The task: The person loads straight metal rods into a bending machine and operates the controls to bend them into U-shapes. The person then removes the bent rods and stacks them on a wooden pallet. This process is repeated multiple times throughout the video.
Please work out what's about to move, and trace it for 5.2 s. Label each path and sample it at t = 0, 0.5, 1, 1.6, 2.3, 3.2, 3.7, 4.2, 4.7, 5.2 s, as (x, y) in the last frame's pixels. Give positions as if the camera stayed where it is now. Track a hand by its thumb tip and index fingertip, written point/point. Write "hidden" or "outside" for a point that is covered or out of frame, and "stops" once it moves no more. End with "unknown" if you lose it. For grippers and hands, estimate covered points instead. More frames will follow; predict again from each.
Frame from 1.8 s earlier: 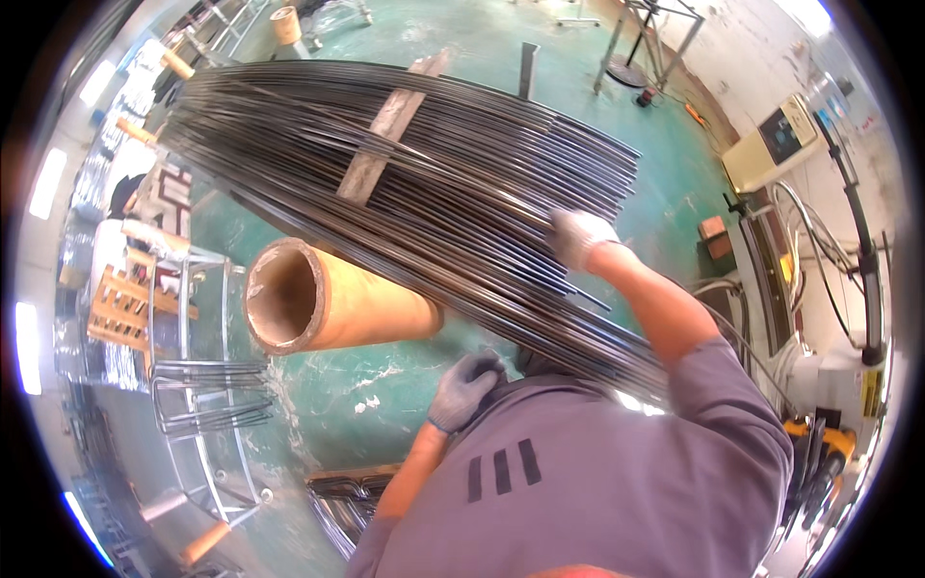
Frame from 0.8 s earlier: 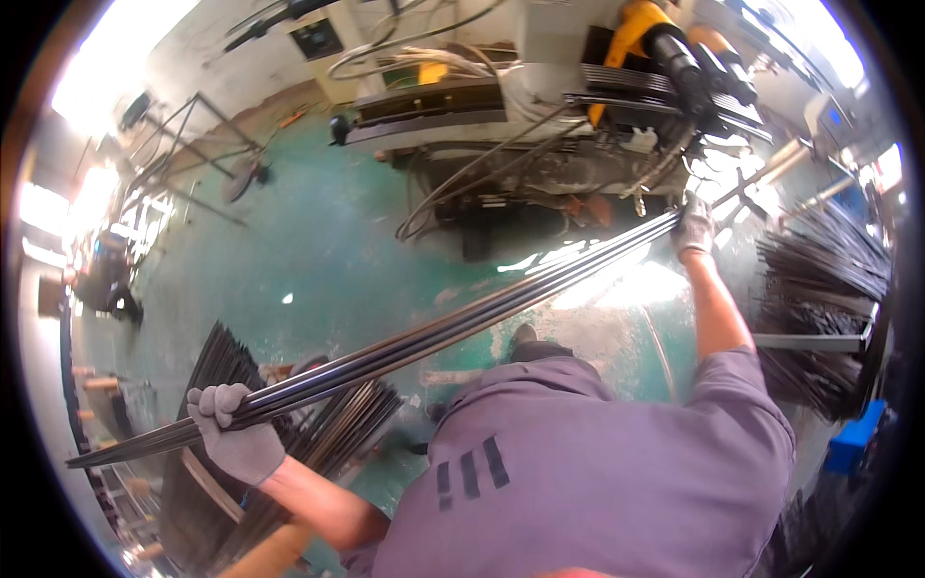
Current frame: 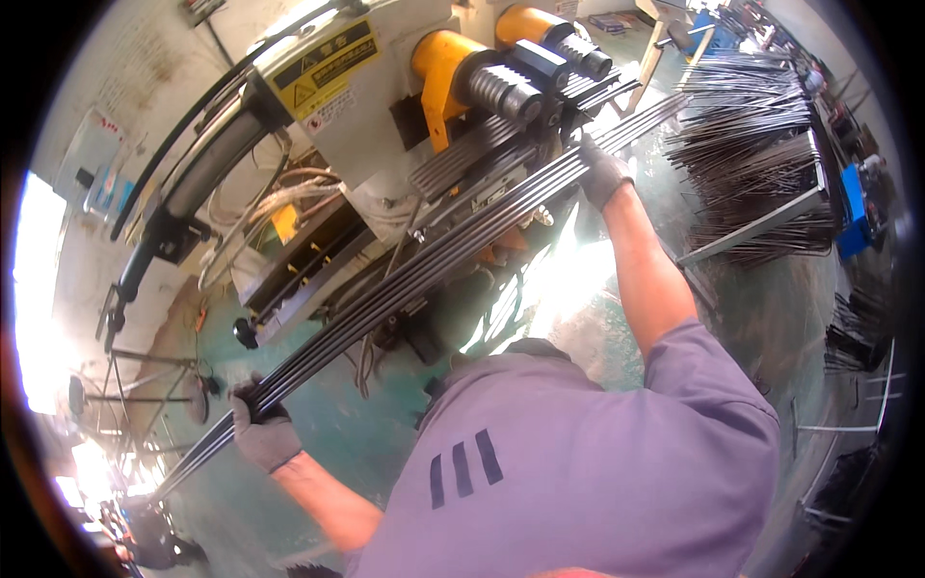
bundle of dark metal rods: (499, 212) (519, 138) (520, 136) (523, 142) (496, 136) (521, 126) (542, 106) (542, 106) (542, 106) (535, 98)
left hand: (232, 397)/(233, 384) (275, 285)/(287, 276) (276, 295)/(286, 280) (293, 288)/(301, 272) (278, 319)/(293, 294) (212, 395)/(222, 378) (358, 373)/(350, 360) (415, 299)/(411, 292) (386, 276)/(398, 265) (345, 260)/(341, 249)
right hand: (580, 145)/(574, 142) (525, 131)/(518, 125) (532, 124)/(528, 131) (569, 175)/(563, 181) (583, 246)/(581, 243) (556, 285)/(558, 290) (575, 276)/(576, 281) (583, 246)/(586, 251) (599, 222)/(597, 228) (565, 108)/(557, 109)

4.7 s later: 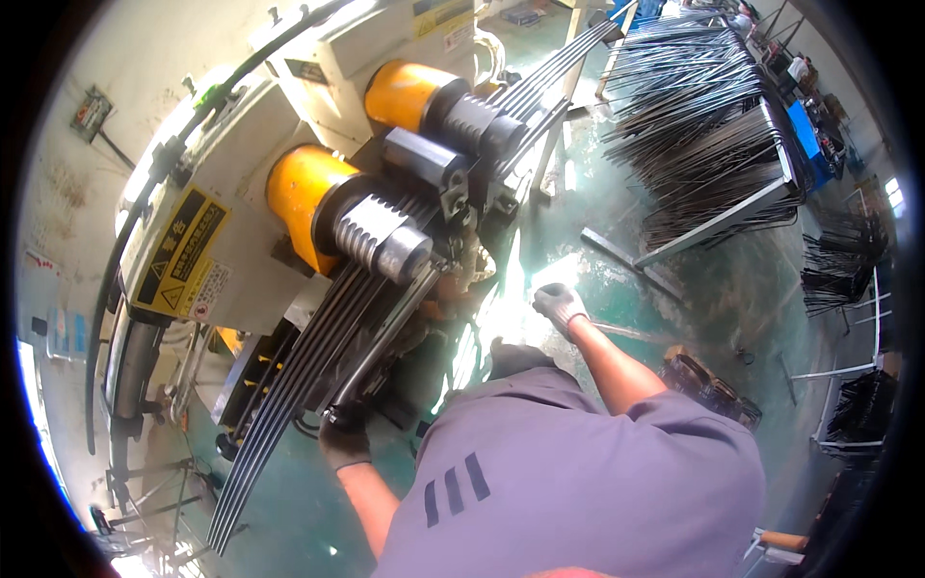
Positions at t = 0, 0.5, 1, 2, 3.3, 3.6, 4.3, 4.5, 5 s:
bundle of dark metal rods: (434, 199) (430, 199) (451, 191) (441, 202) (441, 194) (446, 188) (456, 197) (462, 194) (475, 199)
left hand: (332, 408)/(339, 392) (286, 421)/(280, 405) (145, 454)/(147, 423) unknown
right hand: (538, 295)/(538, 299) (471, 197)/(464, 193) (460, 191)/(457, 187) (497, 17)/(502, 17) (471, 64)/(476, 66) (467, 67)/(472, 69) (445, 81)/(452, 83) (442, 82)/(449, 85) (445, 55)/(451, 60)

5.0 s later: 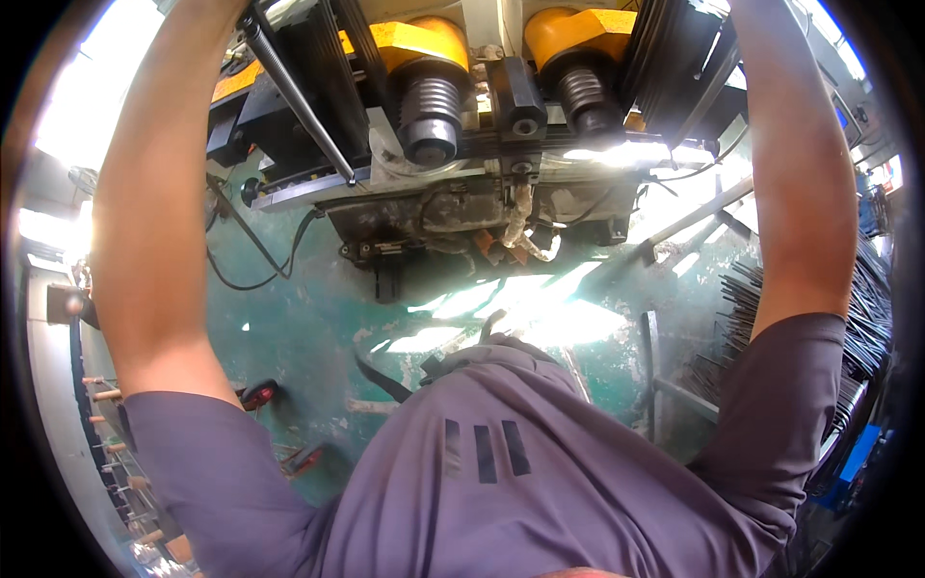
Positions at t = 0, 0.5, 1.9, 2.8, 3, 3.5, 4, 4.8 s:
bundle of dark metal rods: (512, 142) (457, 391) (577, 484) (557, 469) (525, 483) hidden hidden hidden
left hand: outside (146, 151)/(156, 141) (598, 516)/(600, 513) (574, 486)/(574, 488) (542, 483)/(542, 483) (413, 496)/(409, 494) (313, 522)/(312, 520) (228, 507)/(230, 502)
right hand: (618, 32)/(622, 42) outside/(668, 1) (524, 511)/(514, 506) (519, 487)/(509, 490) (480, 461)/(471, 458) (246, 475)/(239, 471) (166, 444)/(162, 435) (185, 437)/(185, 432)

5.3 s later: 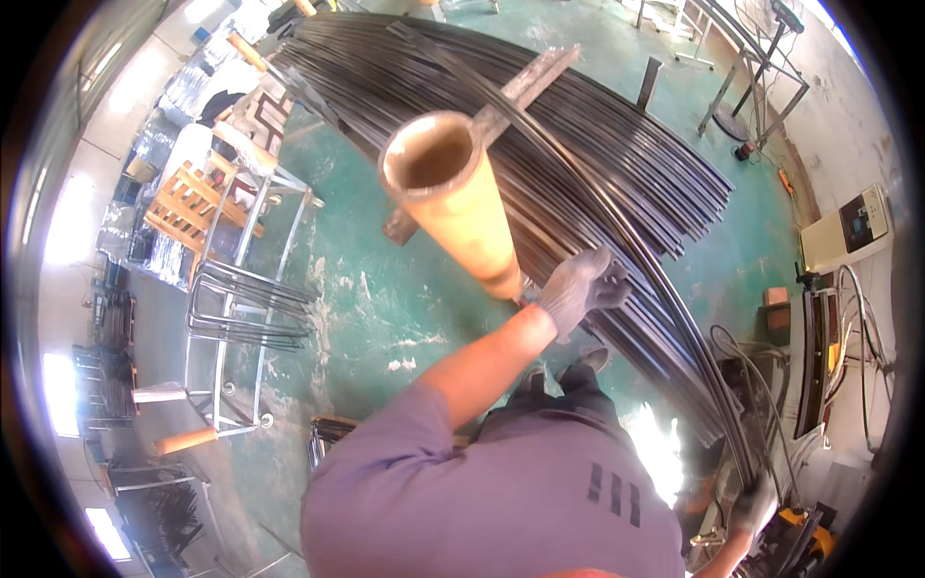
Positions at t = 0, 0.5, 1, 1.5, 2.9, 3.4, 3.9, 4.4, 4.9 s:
bundle of dark metal rods: (593, 195) (634, 301) (687, 411) (739, 452) (762, 557) (762, 573) (759, 574) outside outside
left hand: (607, 246)/(620, 262) (698, 335)/(703, 352) (770, 484)/(772, 485) (813, 477)/(816, 473) (852, 374)/(846, 380) (846, 401)/(842, 406) (846, 415)/(843, 425) (840, 432)/(837, 439) (831, 467)/(828, 469)
right hand: (749, 485)/(753, 472) outside/(707, 577) outside outside outside (759, 574)/(759, 573) outside outside/(740, 574) (740, 574)/(736, 569)

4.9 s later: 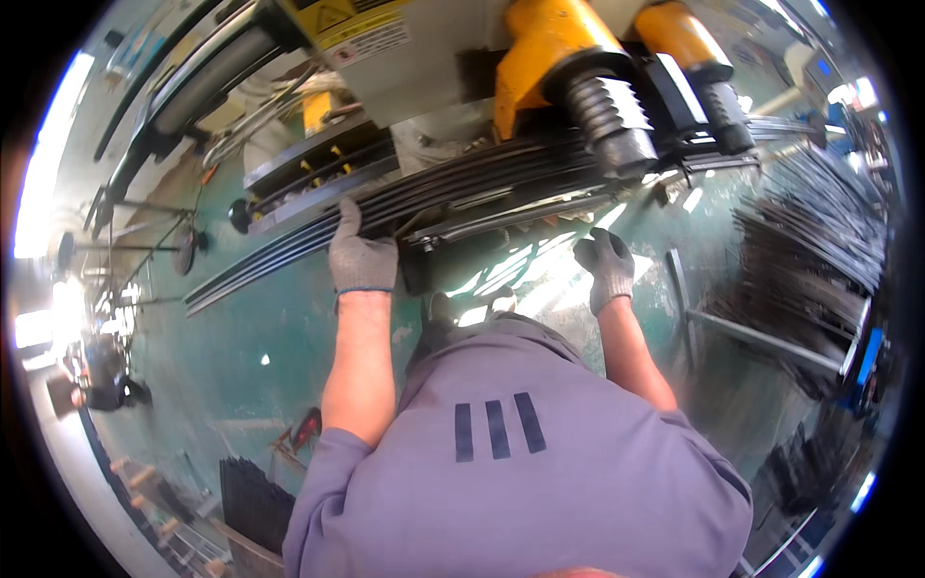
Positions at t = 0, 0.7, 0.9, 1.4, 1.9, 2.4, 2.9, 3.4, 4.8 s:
bundle of dark metal rods: (622, 152) (415, 209) (456, 200) (465, 178) (660, 137) (660, 137) (660, 137) (653, 137) (646, 136)
left hand: (344, 201)/(357, 188) (187, 308)/(196, 294) (196, 288)/(199, 277) (185, 300)/(199, 285) (358, 294)/(359, 276) (405, 253)/(404, 241) (376, 234)/(389, 226) (313, 230)/(328, 201) unknown
right hand: (600, 231)/(594, 229) (582, 298)/(577, 304) (563, 317)/(565, 322) (554, 300)/(555, 305) (594, 267)/(597, 276) (605, 292)/(603, 299) (626, 278)/(621, 282) (664, 183)/(665, 171) unknown

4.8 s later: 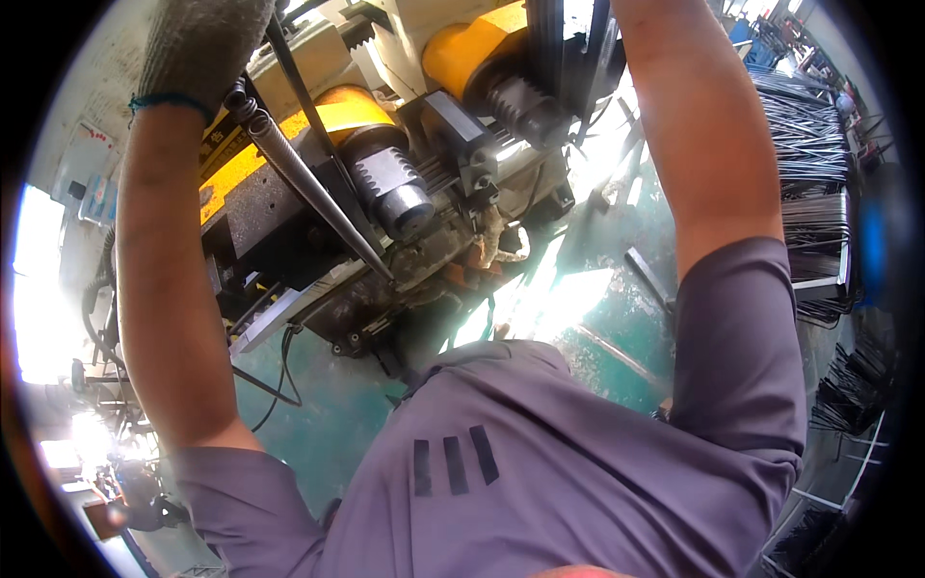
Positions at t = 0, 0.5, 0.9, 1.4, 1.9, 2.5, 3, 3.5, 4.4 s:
bundle of dark metal rods: (465, 171) (462, 162) (480, 158) (467, 161) (468, 171) (462, 172) (463, 169) (558, 274) (686, 492)
left hand: outside outside outside outside outside (229, 2)/outside (218, 18)/(211, 4) (256, 518)/(248, 485) (716, 552)/(713, 548)
right hand: outside (562, 133)/(567, 125) (503, 141)/(493, 132) (490, 125)/(484, 125) (486, 153)/(480, 141) (486, 148)/(478, 141) (487, 159)/(477, 147) (568, 169)/(563, 187) (564, 486)/(558, 489)

